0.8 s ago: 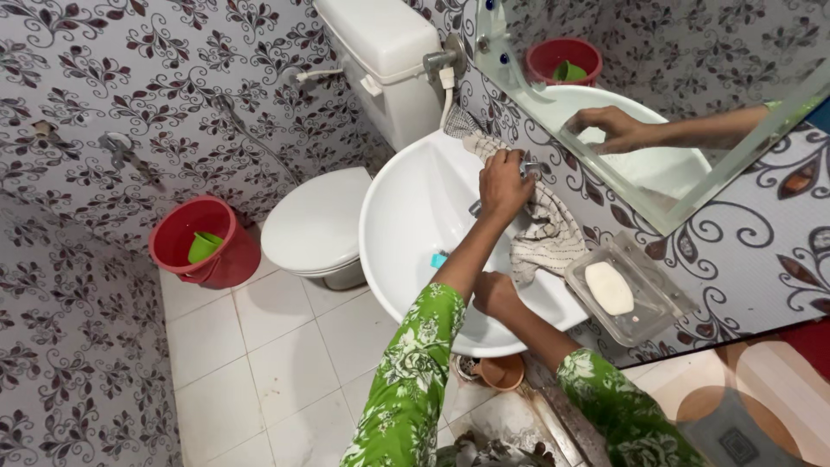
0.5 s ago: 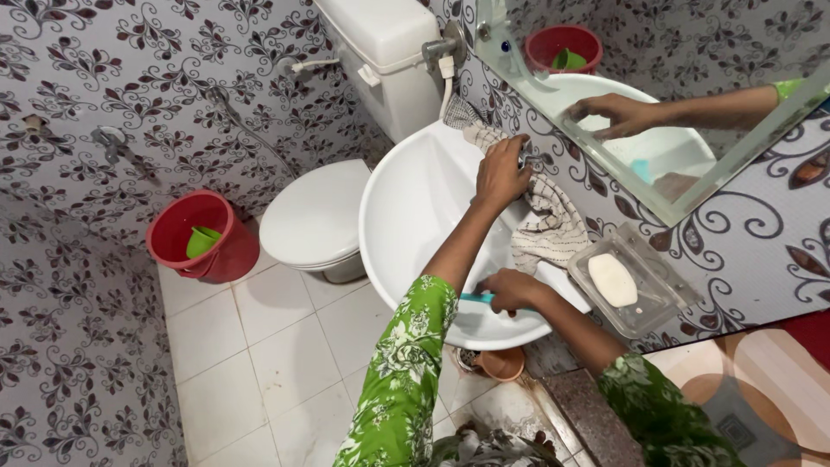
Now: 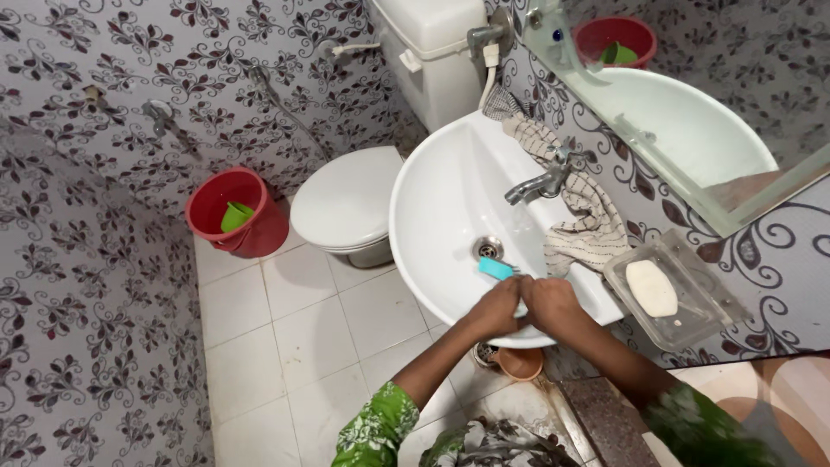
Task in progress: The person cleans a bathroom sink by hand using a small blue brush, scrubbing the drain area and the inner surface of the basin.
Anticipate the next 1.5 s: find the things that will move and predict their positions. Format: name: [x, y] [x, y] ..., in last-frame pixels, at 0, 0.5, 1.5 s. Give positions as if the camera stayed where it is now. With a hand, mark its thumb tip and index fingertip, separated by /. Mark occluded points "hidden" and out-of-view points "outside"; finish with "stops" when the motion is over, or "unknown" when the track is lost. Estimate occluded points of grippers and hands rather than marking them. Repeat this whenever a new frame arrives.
small blue brush: [506, 274] [508, 293] [497, 261]
left hand: [529, 322]/[525, 284] [535, 330]/[526, 300] [500, 274]/[501, 266]
right hand: [525, 318]/[532, 291] [556, 328]/[545, 294] [506, 287]/[502, 267]

